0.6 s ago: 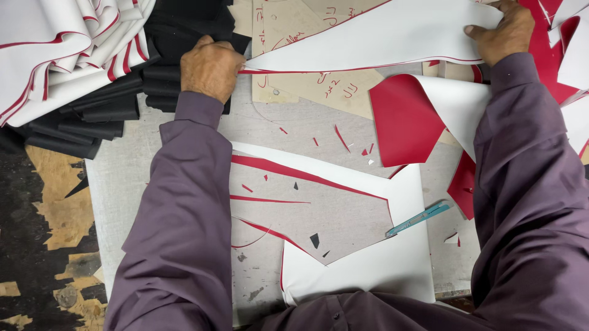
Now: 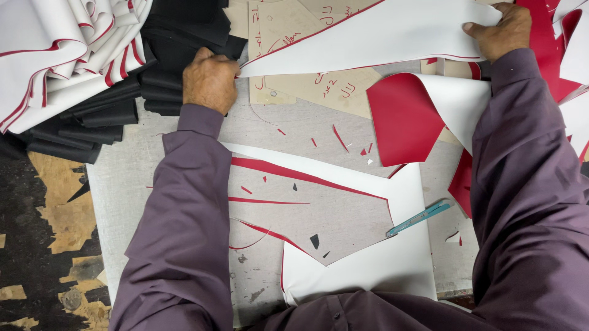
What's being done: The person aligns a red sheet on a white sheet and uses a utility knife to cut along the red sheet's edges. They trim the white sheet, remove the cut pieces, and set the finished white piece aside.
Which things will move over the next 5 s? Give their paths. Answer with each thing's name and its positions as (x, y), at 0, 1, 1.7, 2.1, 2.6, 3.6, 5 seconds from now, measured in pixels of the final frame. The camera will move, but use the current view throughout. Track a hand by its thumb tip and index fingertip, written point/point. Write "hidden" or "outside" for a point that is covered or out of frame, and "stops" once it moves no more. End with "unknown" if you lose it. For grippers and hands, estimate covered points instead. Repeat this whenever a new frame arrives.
tapered white cut panel with red backing: (387, 39) hidden (200, 19) stops
teal utility knife: (419, 219) (419, 219) (419, 219) (419, 219) (463, 205) (450, 219) (526, 171)
large folded white sheet with red backing: (373, 265) (373, 265) (373, 265) (373, 265) (360, 277) (358, 275) hidden
left hand: (228, 75)/(238, 70) (235, 92)/(236, 83) (240, 101)/(245, 89) (304, 300)/(279, 255) (298, 284)/(282, 285) (294, 279)/(283, 283) unknown
right hand: (462, 19)/outside (264, 4)/outside (322, 193)/(298, 186) (461, 242)/(468, 219) (469, 227)/(468, 213) (457, 232)/(454, 220) (501, 172)/(514, 169)

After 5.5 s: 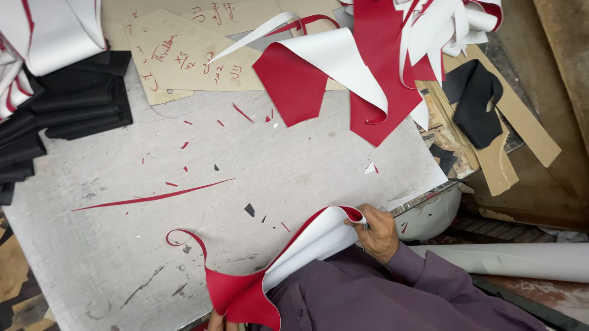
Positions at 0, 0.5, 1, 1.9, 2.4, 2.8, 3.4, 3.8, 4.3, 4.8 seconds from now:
teal utility knife: (378, 100) (349, 111) (344, 127) (342, 131) (375, 153) (400, 169) (357, 155) (361, 171) (355, 202) (357, 140)
large folded white sheet with red backing: (290, 257) (248, 208) (253, 201) (255, 197) (243, 218) (236, 241) (240, 198) (238, 202) (226, 222) (226, 219)
left hand: (240, 293)/(235, 284) (162, 222)/(142, 206) (183, 265)/(146, 274) (162, 236)/(122, 253) (89, 293)/(46, 307) outside (143, 252)/(115, 252) (154, 268)/(147, 266) (157, 296)/(137, 295) (169, 304)/(131, 309)
right hand: (346, 217)/(350, 215) (327, 108)/(344, 113) (323, 129)/(333, 124) (325, 125)/(335, 131) (359, 144)/(366, 147) (386, 151)/(385, 144) (340, 155)/(348, 150) (342, 170)/(346, 166) (335, 204)/(341, 197) (338, 149)/(348, 138)

